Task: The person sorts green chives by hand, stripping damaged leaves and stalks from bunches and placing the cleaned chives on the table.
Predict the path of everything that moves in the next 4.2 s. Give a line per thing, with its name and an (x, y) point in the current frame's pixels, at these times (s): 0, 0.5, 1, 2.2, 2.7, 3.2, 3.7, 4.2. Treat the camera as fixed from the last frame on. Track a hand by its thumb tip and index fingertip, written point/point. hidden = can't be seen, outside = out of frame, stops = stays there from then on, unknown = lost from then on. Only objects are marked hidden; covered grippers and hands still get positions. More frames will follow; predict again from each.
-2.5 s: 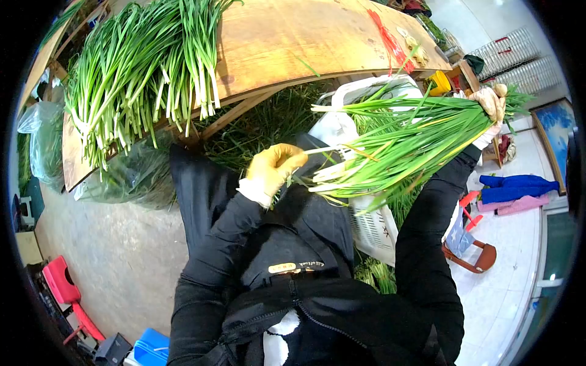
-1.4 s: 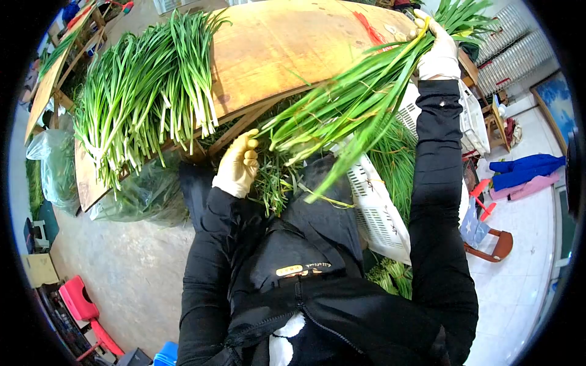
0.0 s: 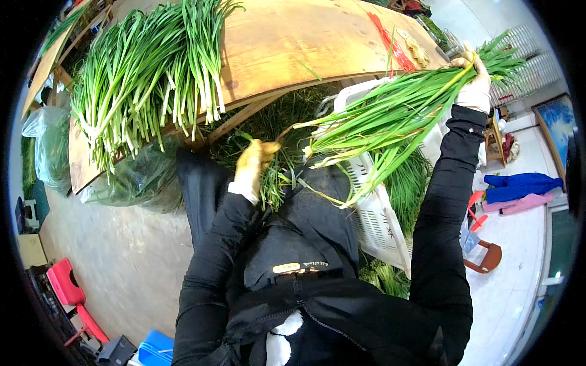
large bunch of green chives: (398, 108) (392, 109) (399, 94) (392, 72) (266, 74) (233, 121) (147, 141) (155, 158)
left hand: (268, 143)/(275, 144) (303, 152)/(306, 148) (271, 165)/(268, 147) (410, 92)/outside outside (93, 96)/(105, 80) (23, 210)/(23, 183) unknown
right hand: (473, 54)/(462, 43) (457, 47)/(447, 38) (471, 47)/(460, 37) (399, 6)/outside (341, 155)/(338, 99) (353, 124)/(346, 117) (351, 152)/(345, 146) (295, 169)/(295, 165)

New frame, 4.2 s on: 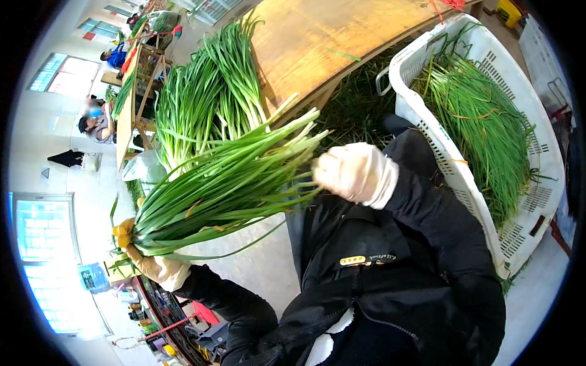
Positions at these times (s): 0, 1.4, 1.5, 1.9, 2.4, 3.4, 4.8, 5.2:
large bunch of green chives: (218, 188) (225, 237) (226, 237) (221, 245) (237, 233) (237, 217) (233, 182) (222, 175)
left hand: (123, 246)/(118, 231) (138, 280)/(131, 277) (139, 285)/(130, 281) (132, 283)/(130, 283) (134, 259)/(135, 257) (142, 223)/(144, 214) (154, 205)/(153, 189) (141, 210)/(141, 193)
right hand: (329, 174)/(329, 170) (322, 190)/(306, 172) (315, 207)/(302, 196) (383, 144)/(382, 131) (312, 194)/(306, 192) (307, 187)/(306, 191) (343, 178)/(324, 158) (358, 169)/(349, 171)

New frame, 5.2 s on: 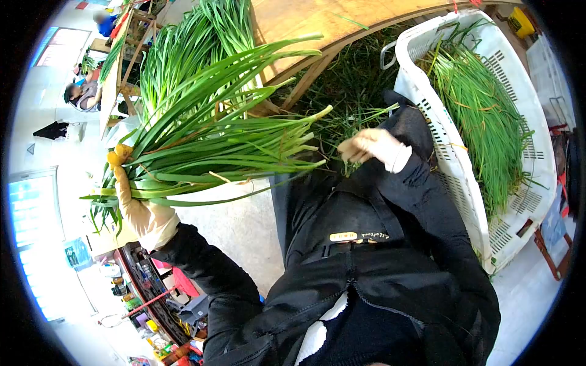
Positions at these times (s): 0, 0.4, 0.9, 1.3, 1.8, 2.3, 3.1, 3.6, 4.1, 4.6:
large bunch of green chives: (206, 137) (212, 137) (190, 143) (203, 164) (253, 104) (329, 5) outside outside stops
yellowed chive leaf: hidden hidden hidden hidden hidden hidden outside (316, 23) (362, 92) hidden
left hand: (115, 177)/(115, 157) (114, 175)/(111, 152) (96, 200)/(94, 179) (92, 203)/(83, 183) outside outside (338, 42)/(316, 19) (334, 72)/(334, 69) (358, 145)/(352, 143) (359, 71)/(367, 73)
right hand: (355, 140)/(344, 142) (323, 128)/(313, 133) (329, 161)/(315, 128) (355, 138)/(357, 126) (367, 5)/(362, 6) (458, 19)/(449, 15) (407, 5)/outside (341, 58)/(350, 53) (406, 7)/outside (398, 1)/(405, 5)

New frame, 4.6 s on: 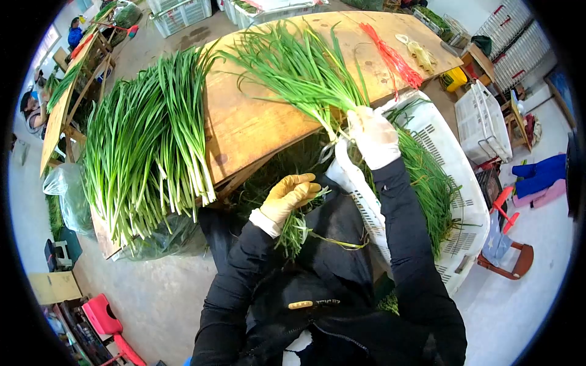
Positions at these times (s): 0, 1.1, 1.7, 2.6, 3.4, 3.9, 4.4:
small handful of green chives: (307, 93) (289, 145) (276, 177) (262, 182) (251, 198) (254, 194) (238, 166)
left hand: (307, 183)/(311, 179) (288, 218)/(290, 207) (289, 223)/(299, 213) (266, 232)/(277, 221) (262, 230)/(271, 227) (271, 210)/(286, 207) (248, 193)/(273, 191)
right hand: (353, 114)/(356, 114) (338, 203)/(339, 179) (307, 242)/(311, 233) (300, 219)/(301, 213) (284, 209)/(277, 215) (324, 269)/(330, 264) (331, 212)/(343, 209)

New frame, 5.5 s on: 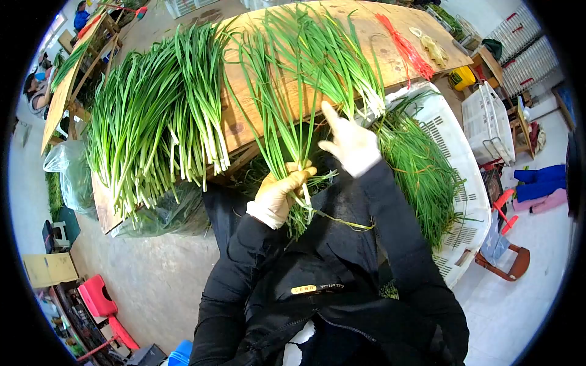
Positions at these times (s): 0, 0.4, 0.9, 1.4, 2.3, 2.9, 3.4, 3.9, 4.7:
small handful of green chives: (279, 124) (280, 133) (272, 111) (275, 112) (278, 110) (280, 122) (278, 123) (269, 121) (278, 170)
left hand: (303, 175)/(307, 165) (302, 188)/(305, 177) (292, 158)/(302, 155) (307, 154)/(319, 150) (295, 150)/(298, 153) (303, 168)/(302, 159) (301, 174)/(304, 167) (296, 171)/(291, 158) (279, 230)/(293, 218)
right hand: (329, 136)/(332, 122) outside/(383, 5) (358, 131)/(369, 134) (336, 160)/(333, 169) (327, 226)/(328, 235) (304, 193)/(316, 193) (306, 197)/(312, 197) (307, 231)/(317, 236) (456, 103)/(431, 85)

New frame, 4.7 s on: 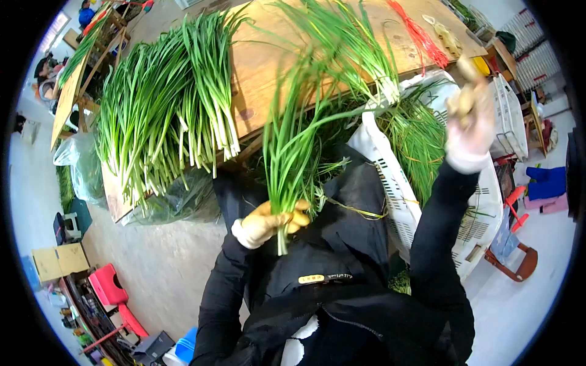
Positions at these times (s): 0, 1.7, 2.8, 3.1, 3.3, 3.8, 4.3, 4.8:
small handful of green chives: (288, 156) (290, 113) (160, 32) (193, 74) (198, 69) (197, 75) (195, 67) (215, 63)
left hand: (289, 217)/(303, 205) (310, 153)/(320, 145) (185, 60)/(195, 57) (206, 120)/(173, 98) (206, 120)/(196, 101) (204, 129)/(201, 107) (214, 125)/(204, 104) (211, 106)/(205, 99)
right hand: (471, 91)/(446, 71) (521, 272)/(511, 270) (297, 182)/(300, 177) (249, 135)/(252, 122) (236, 119)/(232, 106) (218, 116)/(225, 115) (317, 190)/(303, 174) (364, 92)/(372, 95)

